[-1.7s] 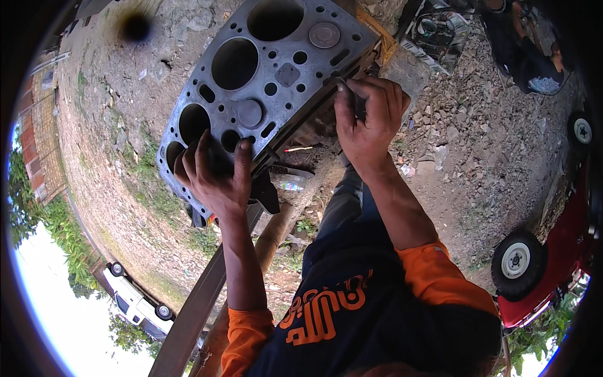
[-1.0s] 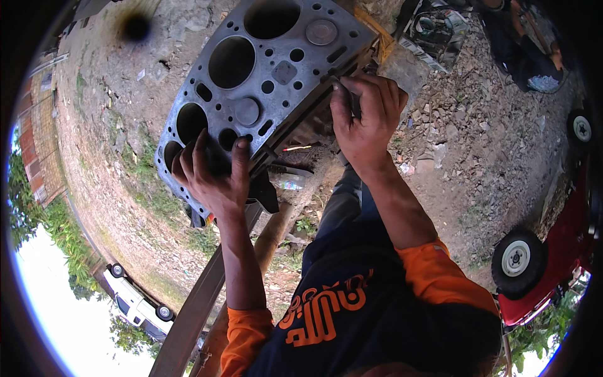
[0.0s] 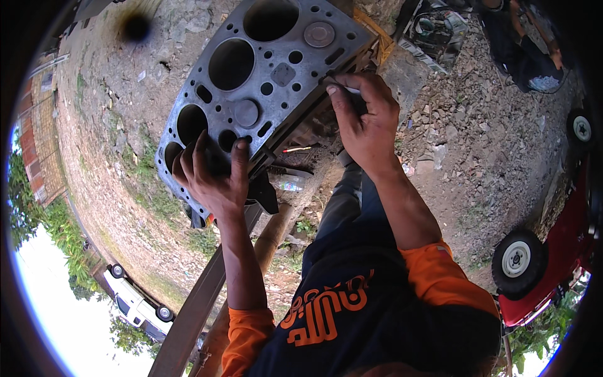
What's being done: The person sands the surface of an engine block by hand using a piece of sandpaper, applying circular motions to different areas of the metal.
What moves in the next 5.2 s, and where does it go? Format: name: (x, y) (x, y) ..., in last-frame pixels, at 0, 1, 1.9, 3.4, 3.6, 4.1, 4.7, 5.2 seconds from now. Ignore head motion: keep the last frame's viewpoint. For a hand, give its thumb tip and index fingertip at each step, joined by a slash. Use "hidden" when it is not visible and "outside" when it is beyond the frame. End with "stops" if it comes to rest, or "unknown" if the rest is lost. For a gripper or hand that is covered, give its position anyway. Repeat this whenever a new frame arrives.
small dark gray sandpaper pad: (354, 97) (350, 96) (328, 107) (332, 97) (342, 88) (336, 93) stops
left hand: (247, 141)/(201, 133) (245, 141)/(201, 133) (234, 143)/(196, 135) (230, 144)/(194, 133) (231, 144)/(194, 135) (234, 144)/(195, 135) stops
right hand: (331, 91)/(336, 83) (331, 87)/(336, 83) (313, 106)/(317, 98) (301, 126)/(303, 96) (325, 105)/(330, 70) (306, 119)/(314, 86) (316, 108)/(313, 82) (310, 103)/(311, 84)

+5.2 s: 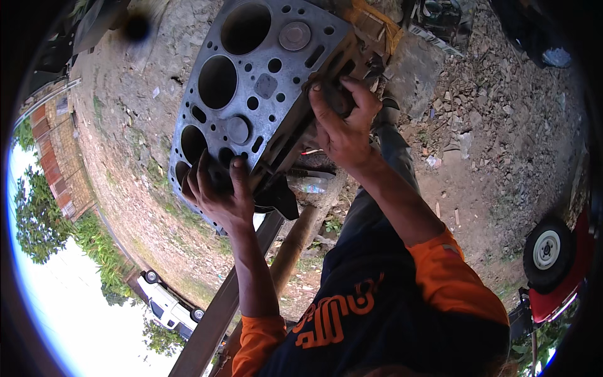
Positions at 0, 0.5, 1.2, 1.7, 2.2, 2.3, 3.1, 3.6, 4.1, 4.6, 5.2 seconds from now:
small dark gray sandpaper pad: (336, 99) (335, 96) (344, 71) (348, 65) (336, 80) (350, 65) (355, 60) (355, 61) (350, 75) (348, 77) (361, 62)
left hand: (241, 157)/(202, 151) (240, 158)/(203, 152) (231, 159)/(202, 154) (232, 159)/(201, 154) (232, 160)/(200, 154) (231, 158)/(200, 154) (232, 160)/(201, 154) (235, 159)/(201, 153) (244, 154)/(204, 150) (242, 156)/(205, 149) (296, 116)/(232, 81)
right hand: (310, 108)/(304, 89) (317, 110)/(314, 75) (318, 86)/(327, 45) (321, 82)/(331, 39) (315, 97)/(322, 56) (320, 85)/(329, 41) (322, 84)/(334, 41) (331, 80)/(339, 36) (319, 94)/(331, 52) (319, 99)/(327, 58) (327, 90)/(337, 46)

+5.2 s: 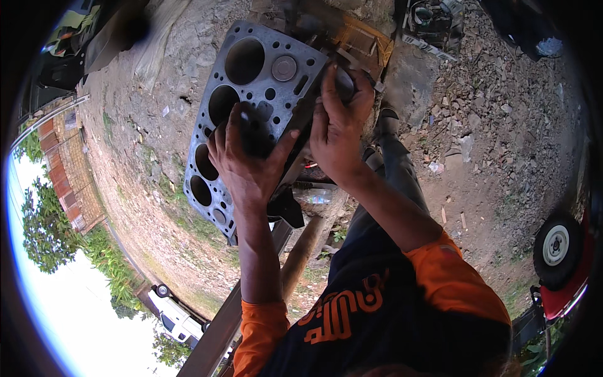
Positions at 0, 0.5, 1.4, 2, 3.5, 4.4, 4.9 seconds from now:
small dark gray sandpaper pad: (344, 83) (339, 82) (322, 106) (320, 109) (319, 103) stops
right hand: (317, 109)/(321, 72) (311, 102)/(324, 63) (300, 124)/(306, 85) (302, 131)/(306, 90) (302, 121)/(302, 89) (304, 127)/(301, 95) (302, 127)/(302, 93)

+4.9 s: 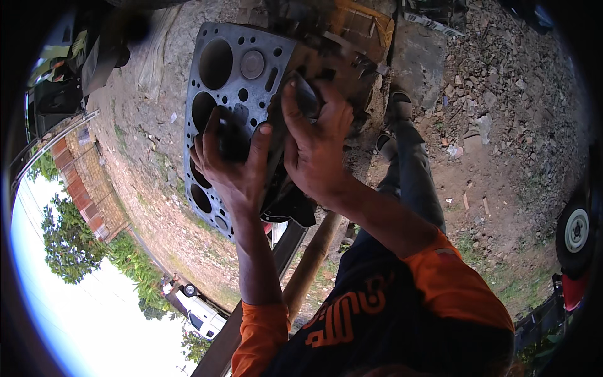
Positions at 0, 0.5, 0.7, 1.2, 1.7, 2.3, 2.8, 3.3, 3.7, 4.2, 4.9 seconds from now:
small dark gray sandpaper pad: (305, 94) (320, 61) (310, 86) (302, 101) (313, 81) (305, 93) (325, 76) (336, 67) (330, 75) (329, 68) (332, 64)
left hand: (271, 127)/(218, 112) (271, 128)/(218, 113) (271, 127)/(217, 112) (270, 128)/(217, 112) (270, 126)/(217, 110) (270, 124)/(217, 110) (267, 127)/(217, 113) (262, 123)/(215, 112) (260, 121)/(214, 113) (266, 124)/(215, 116) (266, 124)/(216, 114)
right hand: (291, 124)/(281, 87) (297, 100)/(293, 57) (290, 113)/(284, 74) (300, 124)/(282, 86) (293, 108)/(287, 66) (299, 120)/(285, 83) (307, 105)/(305, 65) (316, 80)/(309, 62) (304, 83)/(292, 72) (309, 79)/(296, 68) (308, 73)/(295, 60)

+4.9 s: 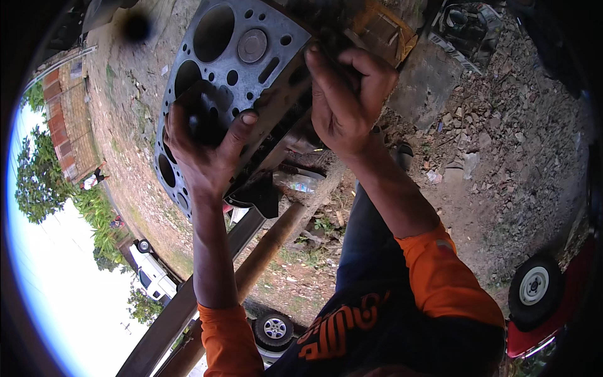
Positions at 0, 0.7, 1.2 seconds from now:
small dark gray sandpaper pad: (344, 71) (337, 89) (341, 73)
right hand: (315, 71)/(306, 54) (314, 92)/(308, 71) (317, 90)/(312, 63)

